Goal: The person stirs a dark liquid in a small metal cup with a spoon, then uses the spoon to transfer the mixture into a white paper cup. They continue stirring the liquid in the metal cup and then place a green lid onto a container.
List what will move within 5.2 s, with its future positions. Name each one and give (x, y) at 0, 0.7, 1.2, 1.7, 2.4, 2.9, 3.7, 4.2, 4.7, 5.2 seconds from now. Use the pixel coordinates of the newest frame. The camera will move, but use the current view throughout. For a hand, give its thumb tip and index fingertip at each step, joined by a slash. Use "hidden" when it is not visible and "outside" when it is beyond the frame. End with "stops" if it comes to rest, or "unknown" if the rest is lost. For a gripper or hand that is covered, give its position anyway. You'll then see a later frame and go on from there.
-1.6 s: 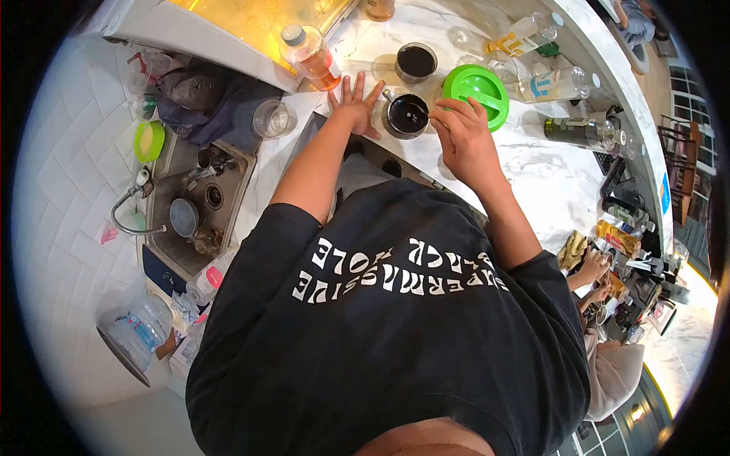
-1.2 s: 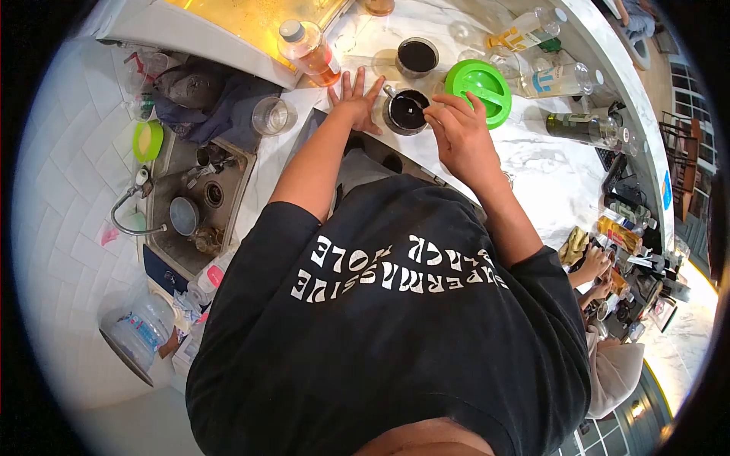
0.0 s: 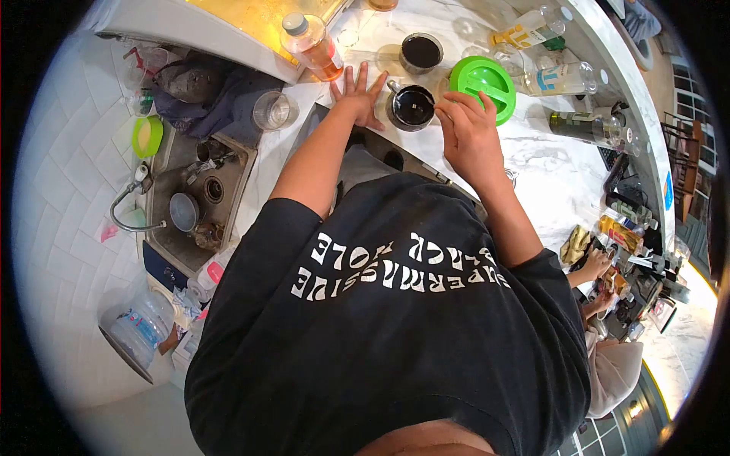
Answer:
metal spoon: (431, 105) (429, 106) (415, 119) (419, 112) (420, 116) (422, 112) (424, 120) (424, 120) (429, 119) (440, 109)
right hand: (439, 117)/(435, 108) (435, 120)/(434, 112) (435, 144)/(426, 134) (450, 135)/(430, 122) (451, 138)/(432, 127) (452, 131)/(433, 120) (452, 142)/(436, 132) (448, 147)/(434, 136) (453, 146)/(440, 135) (462, 135)/(454, 121)

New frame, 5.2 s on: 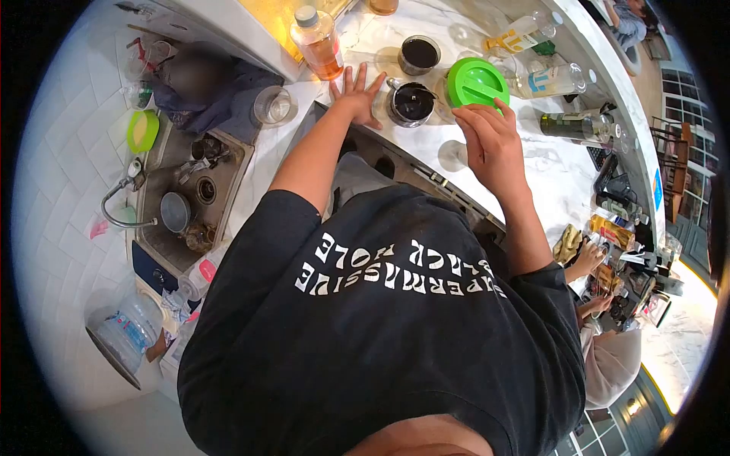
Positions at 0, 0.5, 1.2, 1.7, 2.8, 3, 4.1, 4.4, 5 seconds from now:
metal spoon: (441, 101) (443, 99) (442, 95) (444, 86) (436, 94) (427, 97) (427, 106) (430, 118) (429, 116)
right hand: (462, 126)/(455, 112) (465, 115)/(457, 104) (455, 96)/(452, 92) (461, 82)/(457, 78) (453, 104)/(447, 95) (445, 118)/(436, 106) (449, 128)/(439, 117) (451, 143)/(442, 127) (451, 142)/(440, 126)

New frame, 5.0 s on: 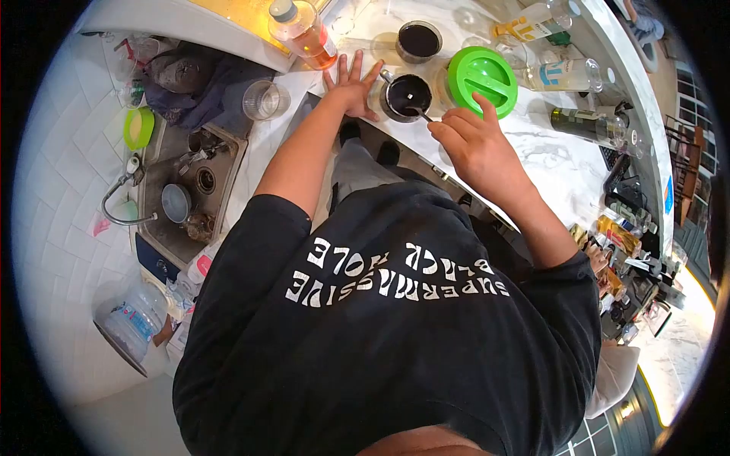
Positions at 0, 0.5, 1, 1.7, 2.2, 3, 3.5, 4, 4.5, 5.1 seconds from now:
metal spoon: (423, 115) (418, 114) (425, 110) (424, 110) (416, 106) (426, 111) (415, 114) (420, 101) (419, 94) (413, 103)
right hand: (448, 144)/(435, 127) (441, 144)/(433, 132) (451, 136)/(441, 128) (450, 134)/(441, 129) (429, 136)/(421, 121) (436, 122)/(434, 114) (423, 129)/(422, 118) (428, 120)/(427, 110) (426, 113)/(423, 103) (433, 132)/(420, 118)

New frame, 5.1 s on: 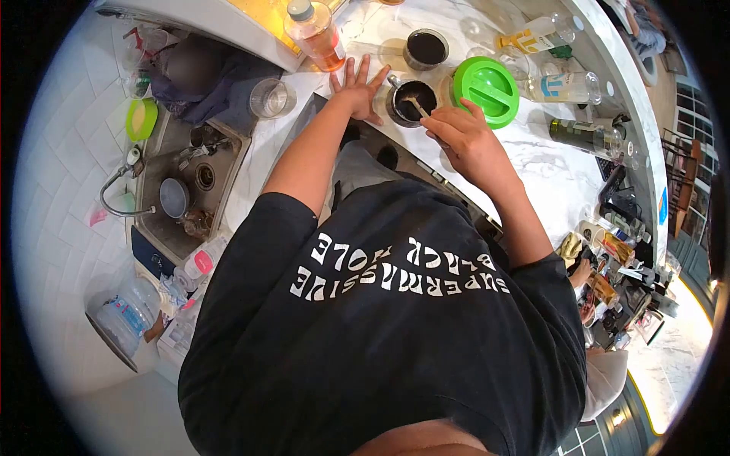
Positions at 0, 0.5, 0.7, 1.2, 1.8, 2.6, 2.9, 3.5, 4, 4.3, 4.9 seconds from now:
metal spoon: (420, 108) (422, 109) (428, 103) (428, 104) (427, 103) (432, 104) (427, 101) (431, 96) (427, 119) stops
right hand: (437, 137)/(426, 123) (443, 138)/(429, 125) (448, 134)/(434, 120) (448, 134)/(435, 120) (449, 132)/(435, 118) (436, 121)/(437, 112) (429, 115)/(431, 108) (452, 112)/(448, 98) (451, 138)/(439, 135) (448, 134)/(435, 126) (428, 120)/(426, 112)

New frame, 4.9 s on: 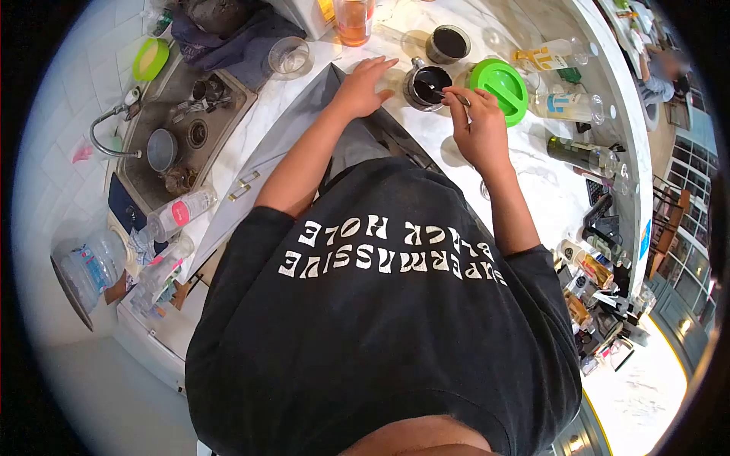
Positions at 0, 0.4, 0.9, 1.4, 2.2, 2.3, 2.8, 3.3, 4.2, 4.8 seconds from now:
left hand: (390, 96)/(398, 63) (413, 65)/(432, 50) (411, 66)/(421, 64) (410, 65)/(418, 62) stops
right hand: (446, 99)/(445, 92) (448, 102)/(449, 94) (437, 109)/(439, 97) stops

